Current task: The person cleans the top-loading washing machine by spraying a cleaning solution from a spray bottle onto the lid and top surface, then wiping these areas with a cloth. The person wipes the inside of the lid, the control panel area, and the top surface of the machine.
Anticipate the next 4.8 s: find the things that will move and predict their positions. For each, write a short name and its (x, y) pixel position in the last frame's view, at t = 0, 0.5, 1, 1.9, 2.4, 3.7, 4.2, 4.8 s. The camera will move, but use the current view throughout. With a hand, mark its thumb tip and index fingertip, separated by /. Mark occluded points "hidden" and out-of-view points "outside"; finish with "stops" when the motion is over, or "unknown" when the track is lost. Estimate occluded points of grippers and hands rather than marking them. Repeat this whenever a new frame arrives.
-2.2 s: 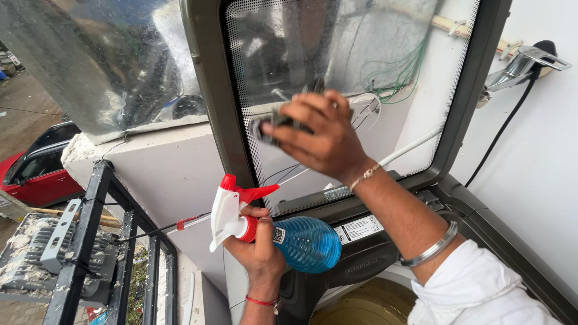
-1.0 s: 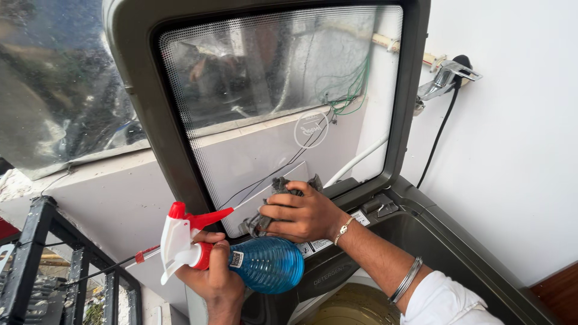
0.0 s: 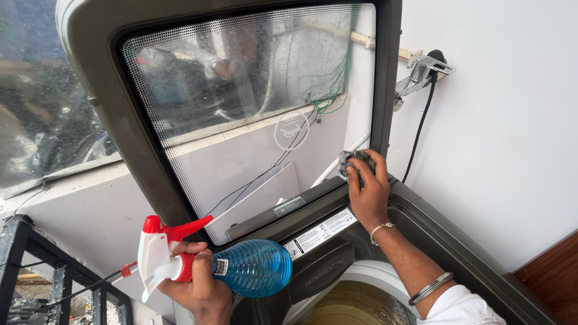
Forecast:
grey checked cloth: (355, 163) (355, 119) (366, 150) (363, 143) (389, 167) outside outside outside
left hand: (203, 254)/(179, 246) (201, 253)/(159, 250) (204, 252)/(159, 246) (202, 251)/(165, 249) (201, 253)/(159, 251) (212, 258)/(164, 239) (211, 253)/(167, 244) (207, 249)/(165, 240)
right hand: (348, 169)/(350, 161) (343, 127)/(355, 112) (356, 150)/(372, 144) (351, 152)/(361, 136) (390, 164)/(406, 158) outside (119, 22)/outside outside

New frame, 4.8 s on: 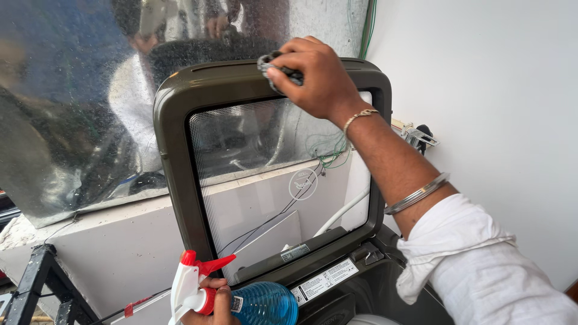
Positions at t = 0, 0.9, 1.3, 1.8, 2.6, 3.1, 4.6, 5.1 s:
blue spray bottle with red and white trigger: (238, 302) (243, 309) (240, 309) (234, 312) (223, 322) stops
grey checked cloth: (278, 70) (336, 69) (235, 75) (199, 192) (233, 252) (253, 256) (224, 162) (247, 236)
left hand: (223, 285)/(186, 272) (230, 295)/(193, 266) (228, 294)/(213, 277) (219, 302)/(214, 289) (209, 309)/(185, 267) (214, 306)/(211, 289) (210, 306)/(208, 274) (213, 307)/(197, 265)
right hand: (271, 72)/(274, 70) (330, 63)/(334, 70) (209, 89)/(212, 72) (179, 231)/(167, 214) (211, 299)/(204, 266) (240, 298)/(230, 291) (202, 168)/(205, 154) (225, 259)/(225, 243)

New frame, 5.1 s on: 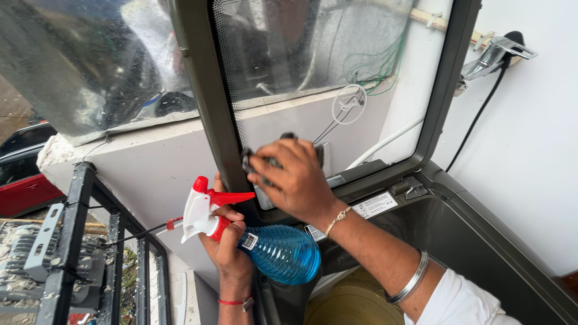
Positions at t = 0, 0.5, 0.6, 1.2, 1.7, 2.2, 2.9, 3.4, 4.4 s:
blue spray bottle with red and white trigger: (252, 241) (246, 245) (245, 244) (239, 245) (237, 235) (239, 235) (243, 236) (247, 235) (242, 236)
grey checked cloth: (275, 158) (301, 196) (322, 190) (467, 171) (496, 121) (516, 25) (380, 13) (266, 9) (278, 155)
left hand: (240, 227)/(221, 185) (234, 231)/(230, 218) (231, 231)/(229, 217) (225, 228)/(222, 214) (219, 209)/(216, 196) (225, 216)/(220, 196) (228, 224)/(227, 209) (230, 221)/(219, 185) (230, 220)/(213, 185)
right hand: (250, 180)/(251, 164) (287, 220)/(286, 212) (303, 215)/(303, 207) (411, 178)/(410, 170) (448, 124)/(445, 112) (464, 8)/outside outside (244, 18)/outside (254, 181)/(249, 160)

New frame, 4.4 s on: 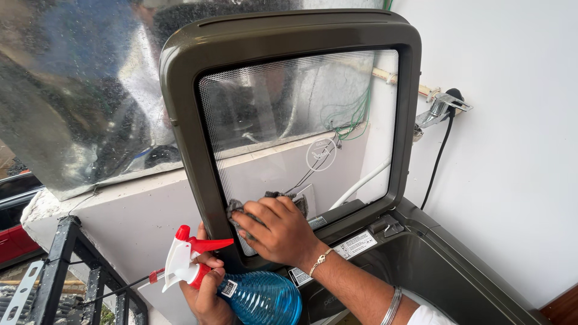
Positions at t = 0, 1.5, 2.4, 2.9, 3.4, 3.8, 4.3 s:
blue spray bottle with red and white trigger: (231, 288) (230, 290) (225, 288) (193, 311) outside outside outside
grey checked cloth: (262, 208) (281, 216) (383, 186) (566, 282) outside hidden hidden
glass washing machine lid: (300, 146) (300, 146) (311, 148) (425, 197) outside outside outside
left hand: (219, 274)/(202, 238) (217, 278)/(215, 261) (219, 275)/(211, 255) (183, 304)/(177, 250) outside outside outside
right hand: (241, 234)/(236, 215) (250, 255)/(251, 230) (388, 168)/(412, 110) outside/(513, 173) outside outside outside

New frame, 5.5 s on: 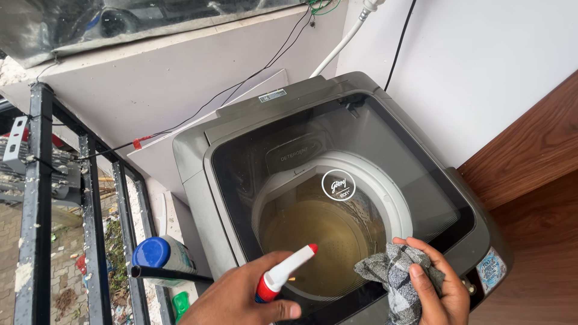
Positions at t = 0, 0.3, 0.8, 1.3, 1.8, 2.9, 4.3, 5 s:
blue spray bottle with red and white trigger: (273, 284) (242, 280) (224, 286) (315, 265) (383, 112) (367, 111) stops
grey checked cloth: (397, 278) (395, 283) (398, 288) (400, 288) (397, 283) (353, 250) (207, 178) (248, 272)
left hand: (299, 309)/(293, 259) (273, 285)/(258, 268) (245, 271)/(231, 266) (338, 280)/(331, 249) (417, 85)/(417, 61) (237, 113)/(232, 112) (190, 133)/(204, 123) (203, 129)/(208, 128)
right hand: (415, 268)/(408, 245) (412, 273)/(408, 250) (410, 278)/(409, 255) (407, 279)/(411, 255) (384, 276)/(404, 250) (341, 247)/(339, 230) (194, 198)/(191, 173) (241, 307)/(232, 271)

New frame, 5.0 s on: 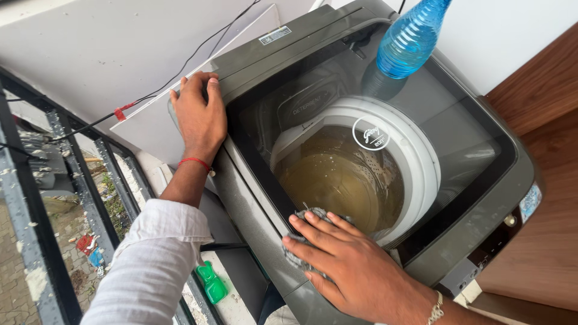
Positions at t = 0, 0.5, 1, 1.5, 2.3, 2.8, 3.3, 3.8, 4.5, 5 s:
grey checked cloth: (307, 239) (381, 224) (461, 152) (479, 124) (331, 222) (276, 139) (264, 120) (254, 117) (314, 113) (291, 128)
left hand: (212, 80)/(216, 79) (223, 87)/(214, 77) (221, 86)/(216, 79) (220, 87)/(215, 81) (218, 92)/(213, 85) (202, 95)/(209, 86) (199, 96)/(208, 86) (205, 101)/(208, 86) (205, 100)/(207, 88) (205, 97)/(209, 82)
right hand: (308, 275)/(288, 240) (374, 228)/(363, 196) (452, 151)/(451, 125) (465, 124)/(475, 95) (333, 264)/(306, 250) (277, 159)/(258, 141) (261, 141)/(246, 126) (250, 132)/(236, 121) (294, 100)/(283, 87) (289, 140)/(279, 123)

